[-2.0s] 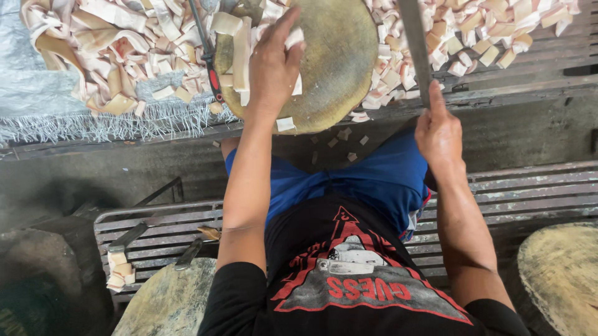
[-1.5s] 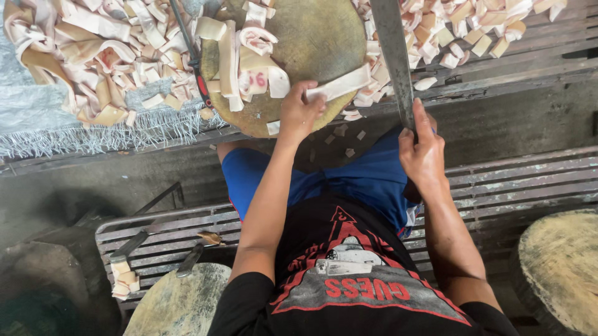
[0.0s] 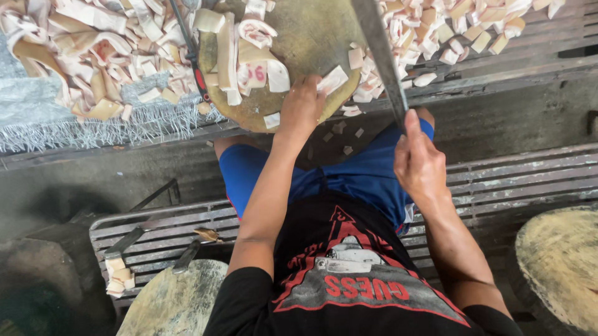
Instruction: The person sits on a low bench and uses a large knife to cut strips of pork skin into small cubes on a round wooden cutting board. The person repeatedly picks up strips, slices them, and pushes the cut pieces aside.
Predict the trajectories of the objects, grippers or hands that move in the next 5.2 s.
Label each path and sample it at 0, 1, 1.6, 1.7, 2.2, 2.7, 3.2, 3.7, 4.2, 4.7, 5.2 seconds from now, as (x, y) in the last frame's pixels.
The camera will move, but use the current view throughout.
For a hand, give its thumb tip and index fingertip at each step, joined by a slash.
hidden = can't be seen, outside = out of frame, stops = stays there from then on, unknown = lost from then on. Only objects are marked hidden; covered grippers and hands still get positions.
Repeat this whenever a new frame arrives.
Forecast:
large knife: (381, 54) (337, 78) (384, 46) (378, 50) (414, 60) (430, 59) (388, 56) (370, 60) (328, 64) (321, 80) (310, 82)
curved pork skin strip: (276, 73) (265, 64) (282, 21) (334, 70) (329, 97) (327, 86) (324, 87) (314, 97) (320, 88) (315, 88) (307, 91)
left hand: (322, 93)/(318, 81) (284, 83)/(267, 64) (293, 67)/(290, 43) (304, 88)/(314, 56) (314, 112)/(296, 84) (323, 102)/(309, 76) (322, 101)/(315, 80) (304, 117)/(296, 95) (315, 107)/(305, 89) (316, 103)/(304, 88) (279, 94)/(263, 68)
right hand: (400, 140)/(407, 112) (385, 162)/(384, 133) (406, 123)/(413, 92) (403, 125)/(409, 95) (417, 145)/(435, 118) (418, 146)/(439, 123) (399, 142)/(410, 118) (392, 151)/(400, 124) (381, 152)/(382, 125) (372, 156)/(368, 129) (366, 161)/(361, 131)

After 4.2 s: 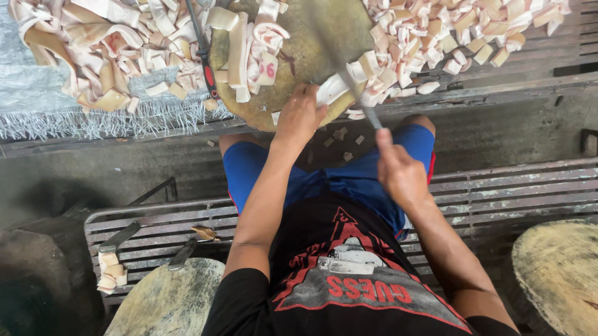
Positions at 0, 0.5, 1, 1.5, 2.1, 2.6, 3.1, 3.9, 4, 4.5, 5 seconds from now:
large knife: (342, 65) (334, 81) (322, 82) (347, 77) (387, 56) (367, 51) (363, 57) (324, 78) (338, 66) (331, 76) (395, 43)
curved pork skin strip: (332, 89) (327, 89) (319, 91) hidden hidden hidden hidden hidden hidden hidden hidden
red-stamped pork skin strip: (267, 69) (267, 69) (262, 66) (263, 61) (334, 74) (338, 79) (318, 91) (316, 96) (316, 94) (306, 100) hidden
long tan pork skin strip: (237, 53) (237, 53) (237, 53) (237, 53) (237, 53) (237, 53) (237, 53) (237, 53) (237, 53) (234, 52) (222, 46)
left hand: (325, 107)/(317, 89) (327, 103)/(316, 88) (291, 92)/(277, 66) (267, 75)/(255, 65) (332, 89)/(328, 68) (333, 94)/(327, 71) (301, 113)/(299, 94) (304, 107)/(306, 106) (303, 107)/(306, 106) (272, 94)/(270, 79) (238, 72)/(225, 52)
right hand: (389, 154)/(392, 126) (380, 158)/(377, 130) (373, 162)/(370, 133) (387, 154)/(389, 127) (405, 129)/(416, 101) (402, 141)/(405, 114) (397, 145)/(400, 116) (375, 156)/(372, 126) (381, 153)/(381, 127) (382, 166)/(380, 139) (410, 112)/(416, 82)

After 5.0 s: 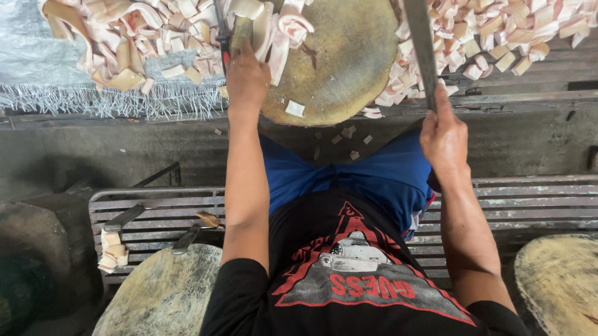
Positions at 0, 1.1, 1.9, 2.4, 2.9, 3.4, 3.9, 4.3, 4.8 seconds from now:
large knife: (421, 45) (467, 74) (402, 67) (404, 70) (409, 73) (365, 71) (340, 94) (401, 58) (408, 66)
long tan pork skin strip: (245, 35) (343, 88) (348, 93) (345, 91) (342, 93) (337, 96) hidden hidden hidden
long white pork skin strip: (263, 35) (263, 35) (263, 35) (263, 35) (263, 35) (263, 35) (273, 44) (251, 53) (354, 85)
left hand: (258, 63)/(246, 42) (325, 112)/(319, 84) (335, 111)/(334, 85) (338, 107)/(334, 87) (339, 111)/(330, 90) (332, 110)/(321, 91) (271, 87)/(264, 59) (257, 65)/(251, 44) (322, 106)/(332, 92)
right hand: (430, 115)/(440, 86) (432, 149)/(455, 126) (415, 153)/(427, 125) (410, 154)/(421, 129) (407, 157)/(410, 134) (394, 165)/(400, 139) (392, 174)/(392, 146) (420, 130)/(427, 101) (425, 145)/(435, 118)

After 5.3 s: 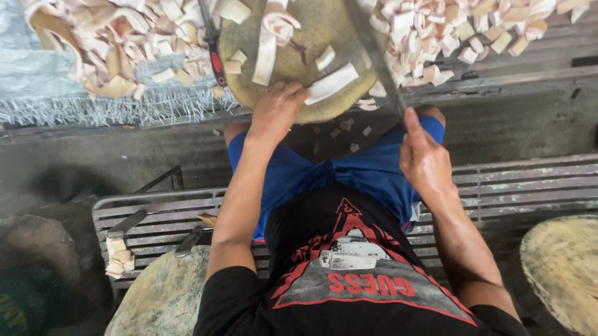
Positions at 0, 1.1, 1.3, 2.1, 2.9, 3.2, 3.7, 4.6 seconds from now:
large knife: (375, 51) (443, 61) (458, 65) (357, 57) (338, 75) (378, 63) (330, 100) (424, 42)
long white pork skin strip: (329, 85) (340, 73) (344, 74) (330, 90) (335, 88) (334, 90) (333, 85) hidden
long pink pork skin strip: (265, 54) (265, 54) (265, 54) (265, 54) (265, 54) (265, 54) (261, 52) (334, 60)
left hand: (299, 104)/(306, 95) (316, 98)/(315, 89) (325, 106)/(319, 83) (323, 108)/(316, 91) (327, 106)/(326, 97) (328, 106)/(325, 98) (264, 80)/(240, 53) (310, 82)/(314, 60)
right hand: (406, 145)/(409, 115) (444, 137)/(464, 112) (450, 142)/(475, 115) (399, 148)/(401, 119) (394, 151)/(397, 121) (397, 155)/(405, 126) (391, 167)/(386, 141) (428, 114)/(440, 83)

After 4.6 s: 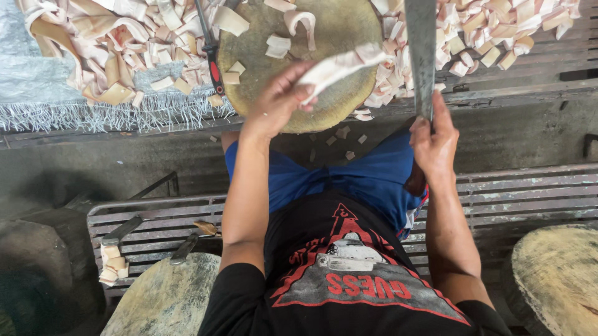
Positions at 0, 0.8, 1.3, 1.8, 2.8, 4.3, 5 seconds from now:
large knife: (421, 51) (382, 63) (373, 63) (390, 65) (373, 70) (386, 49) (403, 61)
long pink pork skin strip: (335, 68) (331, 93) (327, 95) (321, 96) (318, 98) hidden hidden
short pink pork skin strip: (302, 25) (302, 25) (302, 25) (302, 25) (302, 25) (318, 21) (348, 68)
left hand: (310, 88)/(314, 67) (306, 120)/(304, 97) (305, 117)/(302, 102) (307, 118)/(305, 101) (314, 113)/(308, 98) (315, 27)/outside (332, 77)/(338, 65)
right hand: (425, 122)/(436, 92) (409, 149)/(414, 122) (407, 151)/(410, 123) (407, 151)/(415, 126) (390, 159)/(398, 133) (411, 117)/(416, 89) (411, 130)/(425, 101)

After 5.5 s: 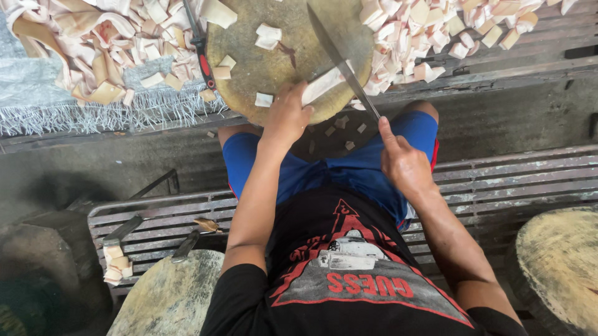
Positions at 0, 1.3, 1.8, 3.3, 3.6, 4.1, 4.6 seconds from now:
large knife: (340, 62) (320, 86) (321, 105) (393, 52) (400, 54) (410, 56) (381, 56)
short pink pork skin strip: (325, 82) (317, 92) hidden hidden hidden hidden hidden
wide flat pork skin strip: hidden hidden hidden (330, 78) (323, 86) (326, 79) (320, 87)
left hand: (313, 109)/(305, 83) (317, 108)/(302, 93) (270, 109)/(261, 94) (294, 105)/(315, 96) (287, 112)/(307, 103) (297, 113)/(299, 101) (301, 113)/(300, 101)
right hand: (394, 148)/(395, 116) (374, 160)/(373, 134) (383, 169)/(374, 143) (413, 135)/(424, 108) (410, 141)/(421, 119) (416, 138)/(431, 112) (414, 143)/(421, 119)

